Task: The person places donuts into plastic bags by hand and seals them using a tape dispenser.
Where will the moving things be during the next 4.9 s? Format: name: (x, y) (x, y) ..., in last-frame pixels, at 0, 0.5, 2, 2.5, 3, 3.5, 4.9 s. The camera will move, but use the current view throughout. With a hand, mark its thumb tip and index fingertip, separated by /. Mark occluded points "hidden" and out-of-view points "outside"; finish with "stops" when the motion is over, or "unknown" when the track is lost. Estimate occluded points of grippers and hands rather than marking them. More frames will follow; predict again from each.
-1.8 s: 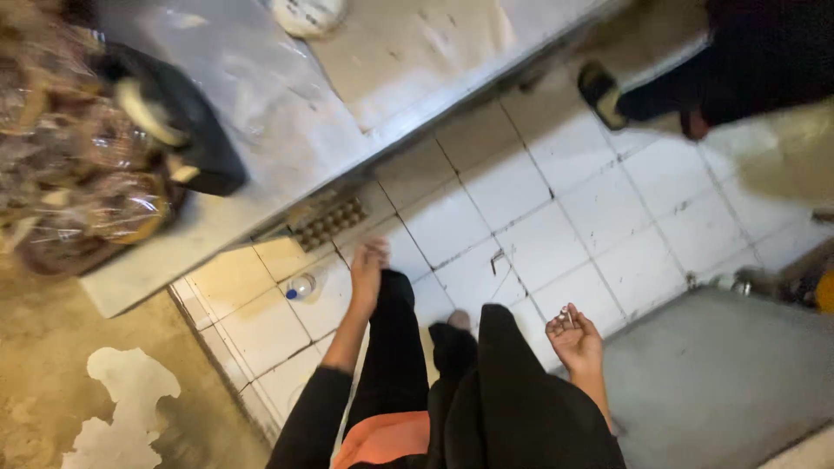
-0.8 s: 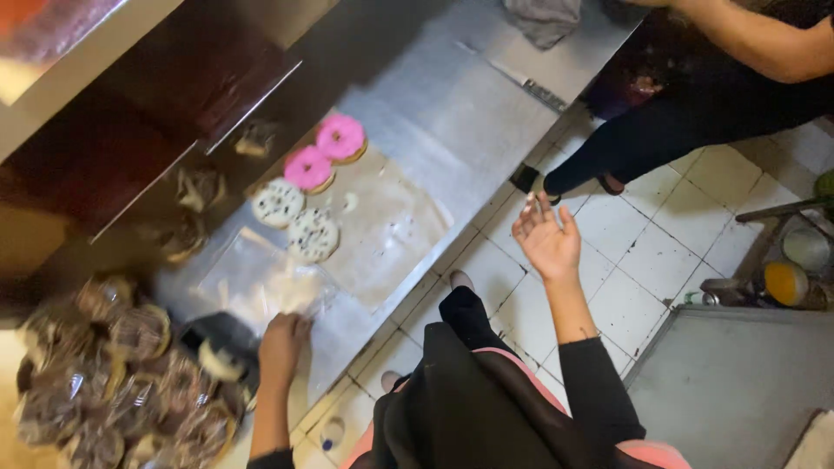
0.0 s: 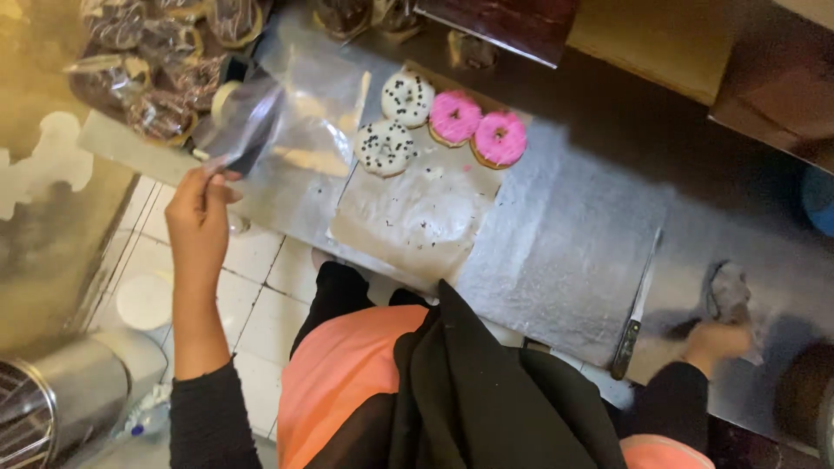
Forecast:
pink frosted donut: (498, 138) (498, 138) (498, 138) (498, 138) (498, 138) (498, 138) (504, 115)
clear plastic bag: (241, 128) (334, 173) (305, 212) (320, 192) (360, 186) (311, 198) (361, 118)
gray cleaning cloth: (730, 297) (741, 312) hidden (694, 294) stops
left hand: (222, 177)/(230, 161) (319, 164)/(323, 158) (291, 210)/(300, 201) (277, 219)/(268, 217) (279, 274)/(285, 231) (308, 136)/(315, 119) (336, 90)/(353, 98)
right hand: (720, 321)/(752, 329) (752, 303)/(756, 314) (303, 200)/(307, 197) (325, 191)/(306, 190) (345, 189)/(362, 163) (292, 205)/(292, 164) (540, 153)/(564, 141)

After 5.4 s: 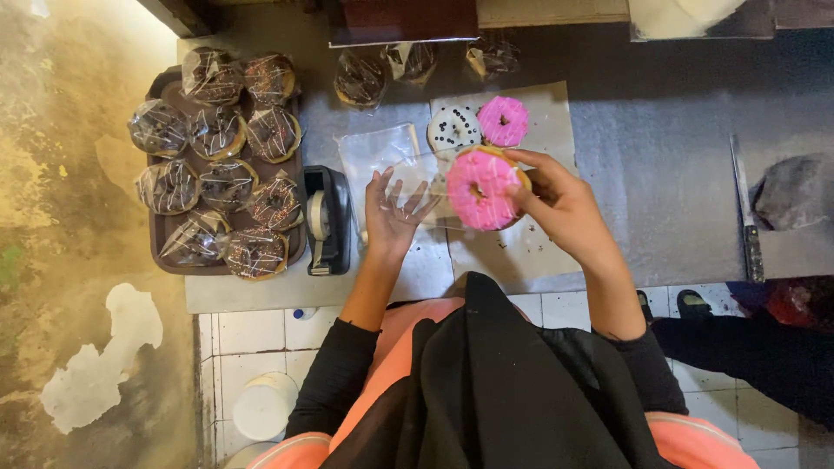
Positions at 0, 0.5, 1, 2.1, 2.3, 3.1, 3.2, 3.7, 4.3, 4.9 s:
pink frosted donut: (485, 189) (369, 219) (359, 229) (335, 324) (350, 334) (321, 330) (323, 340) (290, 362) (242, 327) (223, 323)
clear plastic bag: (414, 193) (374, 210) (373, 222) (353, 319) (370, 332) (338, 327) (339, 340) (310, 361) (245, 318) (228, 321)
left hand: (375, 174)/(390, 170) (344, 201)/(362, 190) (341, 211)/(358, 201) (314, 289)/(327, 259) (312, 283)/(349, 263) (336, 320)/(327, 292) (339, 316)/(332, 301) (291, 337)/(290, 331) (266, 340)/(237, 316) (234, 330)/(197, 332)
right hand: (507, 192)/(507, 153) (391, 213)/(387, 182) (357, 238)/(354, 214) (376, 282)/(380, 271) (394, 259)/(388, 276) (351, 307)/(354, 299) (340, 314)/(342, 304) (298, 341)/(293, 329) (269, 346)/(275, 336) (314, 251)/(318, 256)

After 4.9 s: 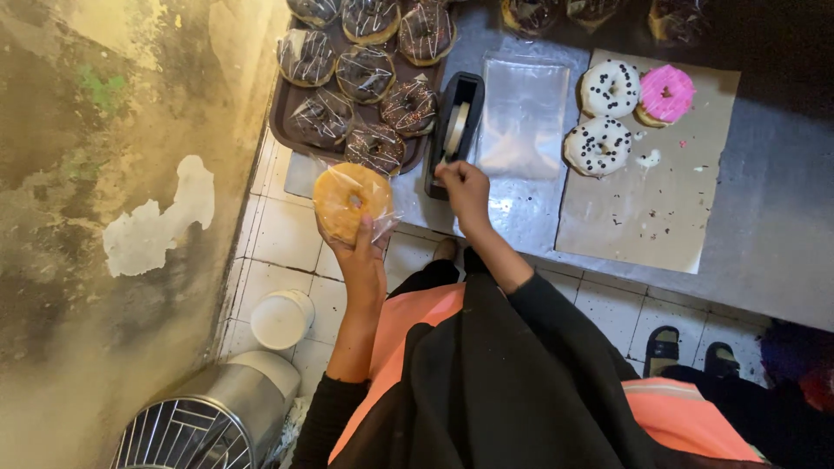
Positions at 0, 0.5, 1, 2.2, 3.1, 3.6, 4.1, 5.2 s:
pink frosted donut: (353, 202) (377, 190) (423, 191) (417, 288) (463, 278) (503, 227) (753, 98) (833, 2)
clear plastic bag: (357, 202) (378, 190) (422, 187) (421, 288) (466, 278) (506, 228) (752, 100) (833, 4)
clear plastic bag: (523, 119) (523, 119) (523, 119) (523, 119) (523, 119) (523, 119) (523, 119) (602, 186)
left hand: (364, 211)/(320, 203) (391, 209)/(335, 194) (420, 214)/(402, 194) (394, 265)/(405, 250) (440, 255)/(460, 212) (457, 199)/(466, 191) (527, 179)/(536, 143) (603, 188)/(594, 145)
right hand: (438, 171)/(438, 178) (458, 221)/(460, 226) (438, 225)/(446, 200) (431, 193)/(426, 200) (464, 249)/(463, 265) (512, 260)/(515, 215) (751, 127)/(711, 135) (624, 179)/(636, 182)

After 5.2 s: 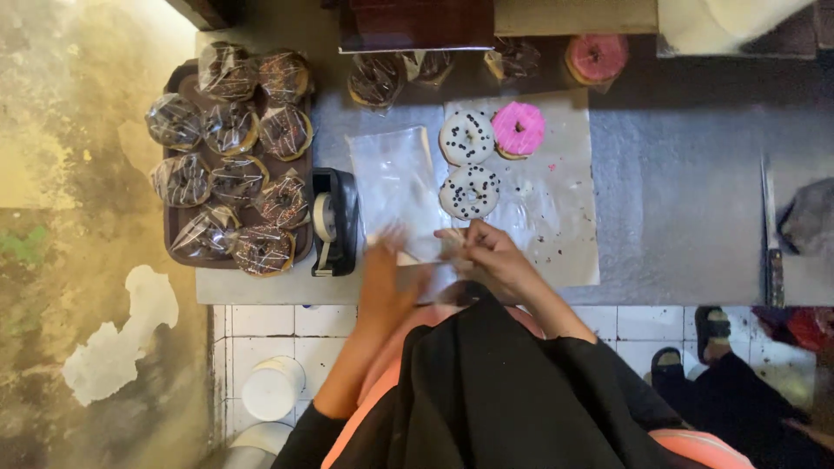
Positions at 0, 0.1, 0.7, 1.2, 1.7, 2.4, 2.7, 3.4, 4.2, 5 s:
white donut with chocolate chips: (469, 191) (469, 191) (469, 191) (469, 191) (469, 191) (469, 191) (462, 181) (464, 176) (460, 167) (497, 170)
clear plastic bag: (463, 248) (483, 255) (463, 205) (479, 213) (449, 244) (358, 189) (373, 200) (381, 205) (379, 204) (396, 193)
left hand: (437, 272)/(415, 237) (418, 247)/(395, 206) (468, 242)/(473, 215) (485, 237)/(489, 201) (447, 230)/(409, 171) (302, 168)/(310, 154) (317, 173)/(333, 164) (329, 176)/(347, 168) (324, 178)/(343, 169) (347, 175)/(368, 169)
right hand: (462, 252)/(474, 251) (479, 255)/(494, 249) (472, 238)/(468, 222) (517, 200)/(490, 174) (424, 230)/(426, 204) (493, 193)/(494, 196) (482, 191)/(487, 195) (474, 185)/(488, 187) (454, 184)/(475, 168) (522, 203)/(559, 170)

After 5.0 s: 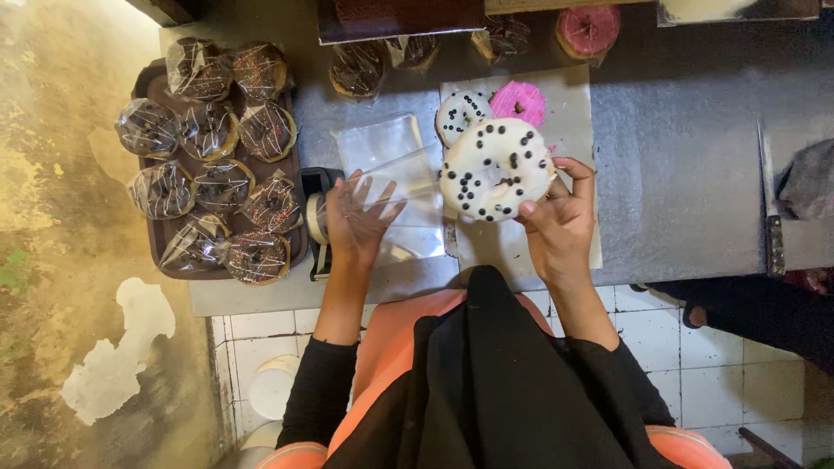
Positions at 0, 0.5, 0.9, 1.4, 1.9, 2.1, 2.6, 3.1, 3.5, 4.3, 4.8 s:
white donut with chocolate chips: (495, 169) (458, 197) (428, 228) (408, 212) (403, 219) (403, 222) (429, 227) (413, 351) (572, 268) (593, 190) (563, 231)
clear plastic bag: (388, 191) (399, 200) (415, 204) (425, 188) (429, 181) (433, 180) (464, 185) (490, 233) (518, 250) (529, 174) (518, 196)
gray cleaning cloth: (808, 180) (808, 180) (808, 180) (808, 180) (808, 180) (808, 180) (808, 180) (808, 180) (808, 180) (810, 180) (805, 200)
left hand: (336, 182)/(357, 173) (354, 190)/(381, 180) (384, 215)/(400, 188) (388, 200)/(405, 175) (401, 204)/(403, 171) (406, 196)/(405, 167) (404, 218)/(408, 184) (377, 266)/(388, 152) (497, 200)/(521, 202) (477, 148)/(509, 137) (459, 180)/(495, 162)
right hand: (524, 203)/(560, 163) (481, 216)/(514, 173) (470, 223)/(478, 168) (442, 226)/(436, 188) (453, 229)/(442, 189) (457, 240)/(463, 187) (529, 165)/(634, 125) (500, 170)/(534, 133) (602, 165)/(768, 102) (812, 182)/(818, 196) outside/(829, 211)

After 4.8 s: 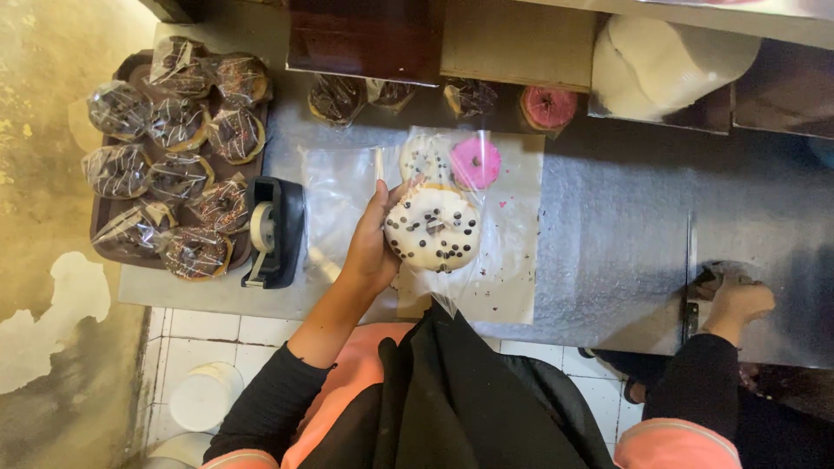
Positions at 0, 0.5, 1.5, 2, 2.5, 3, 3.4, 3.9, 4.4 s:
white donut with chocolate chips: (433, 227) (375, 243) (262, 277) (230, 306) (230, 309) (242, 320) (231, 320) (232, 247) (198, 252)
clear plastic bag: (437, 211) (379, 228) (262, 281) (230, 301) (231, 292) (241, 323) (234, 333) (228, 254) (193, 246)
gray cleaning cloth: (725, 279) (695, 281) (567, 271) stops
left hand: (381, 185)/(423, 179) (317, 205)/(364, 197) (222, 262)/(277, 248) (194, 268)/(192, 272) (240, 296)/(229, 270) (238, 289)/(231, 276) (223, 287)/(224, 283) (207, 252)/(253, 249) (229, 293)/(170, 237)
right hand: (747, 271)/(741, 290) (698, 268)/(713, 290) (271, 285)/(290, 229) (245, 294)/(255, 273) (232, 291)/(235, 283) (243, 301)/(240, 293) (240, 303)/(250, 302) (238, 261)/(229, 260) (216, 284)/(212, 278)

